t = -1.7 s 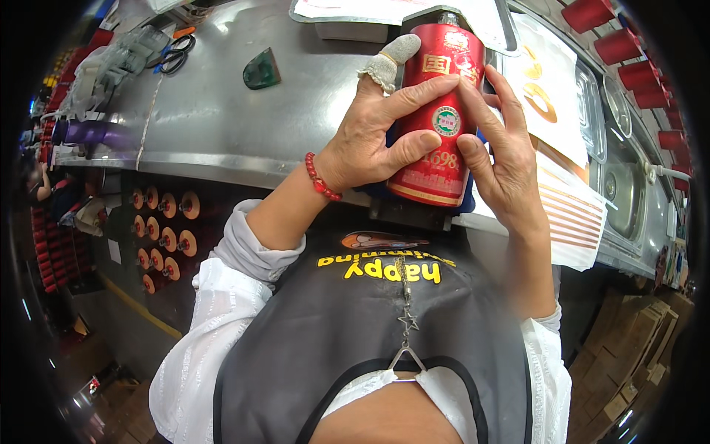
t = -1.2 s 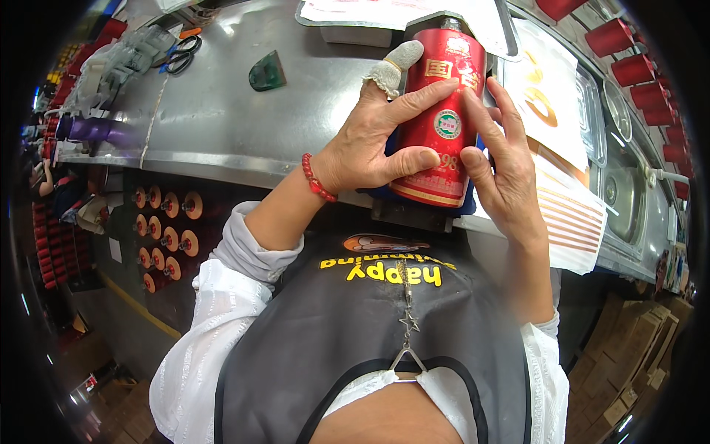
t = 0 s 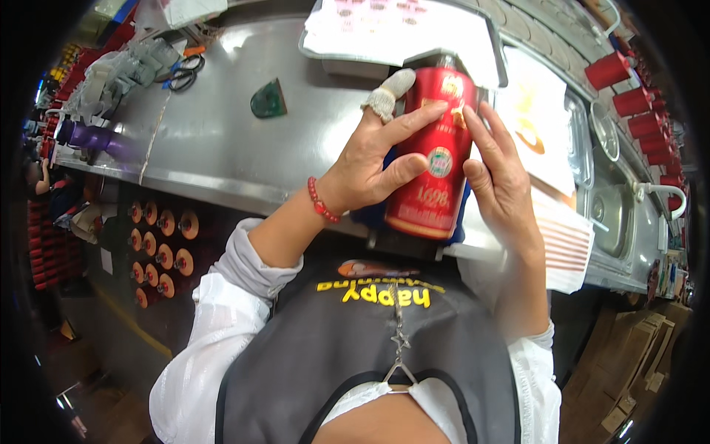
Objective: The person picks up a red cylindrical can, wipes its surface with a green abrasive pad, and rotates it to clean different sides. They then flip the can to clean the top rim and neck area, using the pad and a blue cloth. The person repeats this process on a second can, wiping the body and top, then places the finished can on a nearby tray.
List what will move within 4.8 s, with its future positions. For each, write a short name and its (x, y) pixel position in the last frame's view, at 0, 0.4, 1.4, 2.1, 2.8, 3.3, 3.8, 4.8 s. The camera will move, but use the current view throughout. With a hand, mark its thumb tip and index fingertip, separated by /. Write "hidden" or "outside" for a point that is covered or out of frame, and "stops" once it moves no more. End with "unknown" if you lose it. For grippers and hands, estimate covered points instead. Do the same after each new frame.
dark green scraper pad: (267, 100) (267, 100) (267, 100) (267, 100) (267, 100) (267, 100) (262, 98) (377, 88)
green scraper pad with lighter edge: hidden hidden hidden hidden (487, 174) (446, 131) (446, 125) (466, 106)
left hand: (431, 168)/(439, 108) (434, 125)/(420, 71) (421, 209)/(439, 124) unknown
right hand: (461, 159)/(466, 112) (457, 142)/(460, 100) (444, 196)/(455, 135) (443, 208)/(458, 134) (471, 168)/(486, 150) (437, 131)/(450, 117) (448, 123)/(454, 108) (468, 92)/(464, 91)

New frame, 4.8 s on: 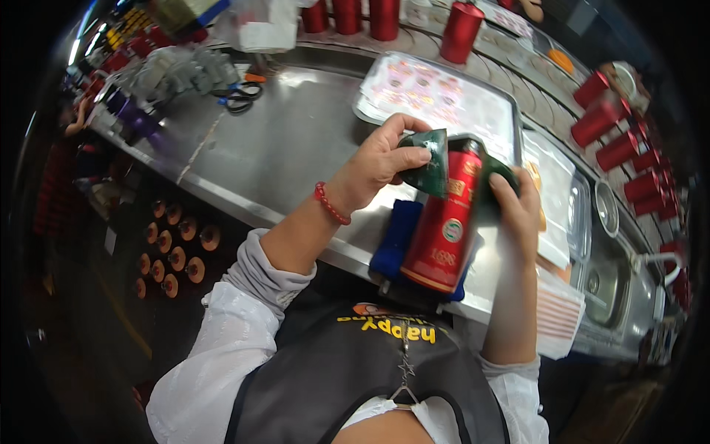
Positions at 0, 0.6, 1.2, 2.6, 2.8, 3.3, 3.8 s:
red cylindrical bottle: (444, 216) (444, 216) (444, 216) (455, 219) (454, 220) (458, 214) (451, 220)
dark green scraper pad: (427, 161) (399, 224) (405, 215) (398, 196) (398, 196) (398, 196) hidden
green scraper pad with lighter edge: (494, 186) (491, 267) (493, 262) (463, 224) (489, 185) (466, 278) (555, 215)
left hand: (423, 155)/(430, 135) (407, 215)/(417, 199) (416, 205)/(426, 189) (429, 277)/(430, 215) (429, 277)/(430, 215) (423, 306)/(440, 275) (465, 145)/(470, 164)
right hand: (498, 175)/(494, 174) (491, 249)/(497, 238) (492, 243)/(499, 233) (468, 209)/(467, 196) (485, 189)/(489, 181) (468, 265)/(472, 260) (553, 212)/(551, 186)

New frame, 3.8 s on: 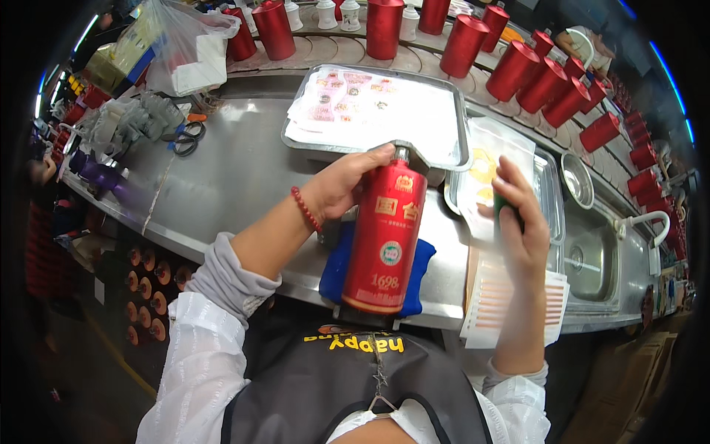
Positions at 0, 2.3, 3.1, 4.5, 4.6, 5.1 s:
red cylindrical bottle: (385, 236) (466, 134) (311, 221) (302, 232) (311, 226) (315, 226)
dark green scraper pad: hidden (313, 205) hidden (311, 184) hidden hidden
green scraper pad with lighter edge: (503, 206) (559, 173) (340, 214) hidden hidden hidden
gold ring-shaped label: (483, 165) hidden hidden (524, 146) (531, 147) (533, 142)
left hand: (385, 153)/(399, 170) (316, 236)/(322, 218) (271, 262)/(271, 247) (293, 276)/(278, 195) (305, 272)/(291, 188) (308, 258)/(287, 187)
right hand: (501, 202)/(492, 175) (545, 61)/(536, 48) (300, 223)/(319, 192) (533, 140)/(540, 136) (541, 142)/(545, 139) (542, 124)/(546, 127)

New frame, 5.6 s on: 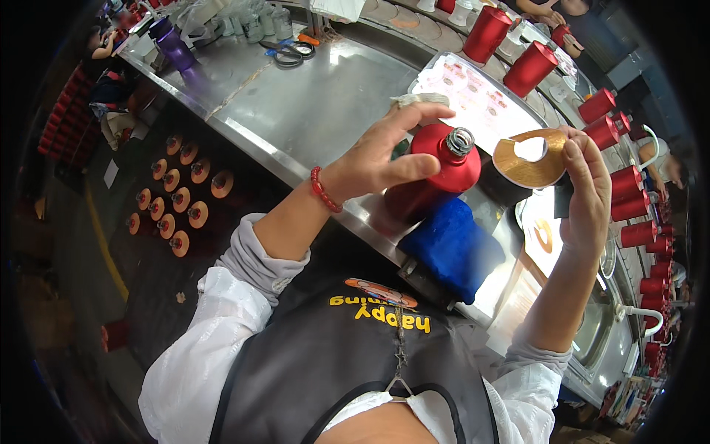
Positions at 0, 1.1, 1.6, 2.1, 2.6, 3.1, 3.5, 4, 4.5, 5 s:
red cylindrical bottle: (435, 170) (437, 169) (438, 164) (440, 163) (440, 162) (439, 161) (438, 160) (437, 159) (432, 159) (429, 143)
gold ring-shaped label: (532, 162) (452, 158) (447, 159) (448, 159) (447, 157) (446, 156) (445, 155) (444, 154) (444, 155) (434, 135)
left hand: (446, 175)/(446, 105) (420, 155)/(430, 131) (424, 165)/(423, 126) (427, 164)/(425, 123) (429, 162)/(426, 122) (429, 165)/(426, 121) (431, 164)/(426, 120) (430, 157)/(431, 121) (420, 118)/(426, 112) (422, 178)/(431, 152)
right hand: (572, 142)/(556, 134) (498, 156)/(490, 167) (484, 171)/(477, 159) (461, 176)/(476, 154) (459, 176)/(471, 153) (460, 171)/(469, 153) (458, 171)/(468, 151) (462, 164)/(467, 148) (455, 165)/(463, 148) (436, 155)/(456, 142)

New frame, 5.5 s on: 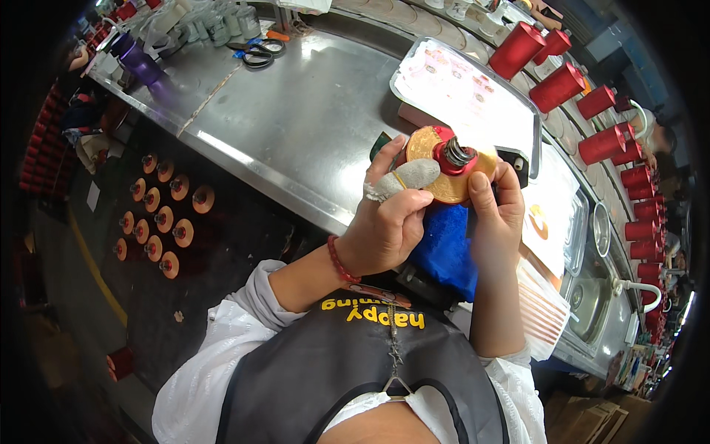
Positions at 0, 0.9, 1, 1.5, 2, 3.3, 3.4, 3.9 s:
red cylindrical bottle: (442, 173) (447, 179) (449, 181) (449, 176) (450, 174) (459, 172) stops
gold ring-shaped label: (449, 166) (457, 171) (459, 173) (459, 167) (460, 165) (466, 165) stops
left hand: (420, 201)/(429, 192) (439, 221)/(451, 217) (439, 228)/(443, 216) (449, 223)/(459, 211) (451, 191)/(428, 137) (448, 169)/(447, 127) stops
right hand: (473, 176)/(474, 182) (471, 182)/(475, 176) (474, 183)/(477, 179) (471, 184)/(478, 174) (476, 182)/(480, 175) (487, 178)/(484, 157) stops

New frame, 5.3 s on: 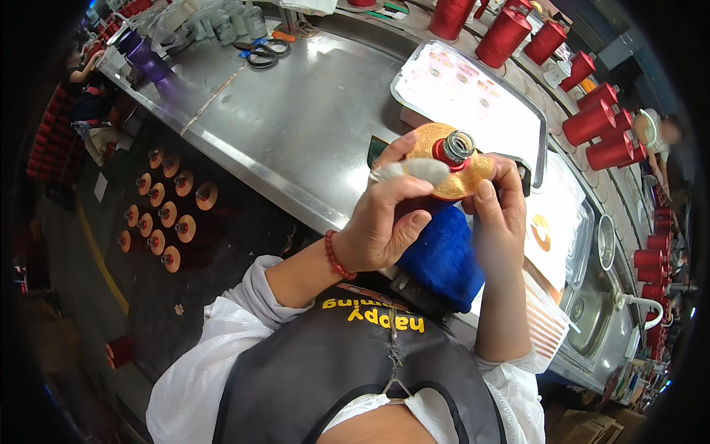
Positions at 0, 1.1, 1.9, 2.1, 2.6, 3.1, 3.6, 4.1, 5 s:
red cylindrical bottle: (439, 172) (421, 173) (422, 171) (422, 171) (419, 166) (418, 168) (419, 167) (421, 173) (420, 176)
gold ring-shaped label: (448, 163) (430, 160) (428, 161) (430, 160) (425, 155) (426, 156) (427, 155) (428, 161) (426, 164)
left hand: (432, 220)/(431, 189) (403, 151)/(408, 120) (423, 173)/(416, 126) (417, 170)/(416, 125) (409, 167)/(411, 119) (411, 159)/(418, 119) (415, 159)/(419, 121) (416, 183)/(408, 129) (425, 178)/(414, 129)
right hand: (469, 183)/(472, 173) (470, 193)/(470, 158) (454, 187)/(466, 151) (434, 192)/(463, 141) (431, 171)/(449, 141) (451, 168)/(454, 146) (448, 167)/(455, 144) (463, 170)/(455, 149) (458, 178)/(453, 153)

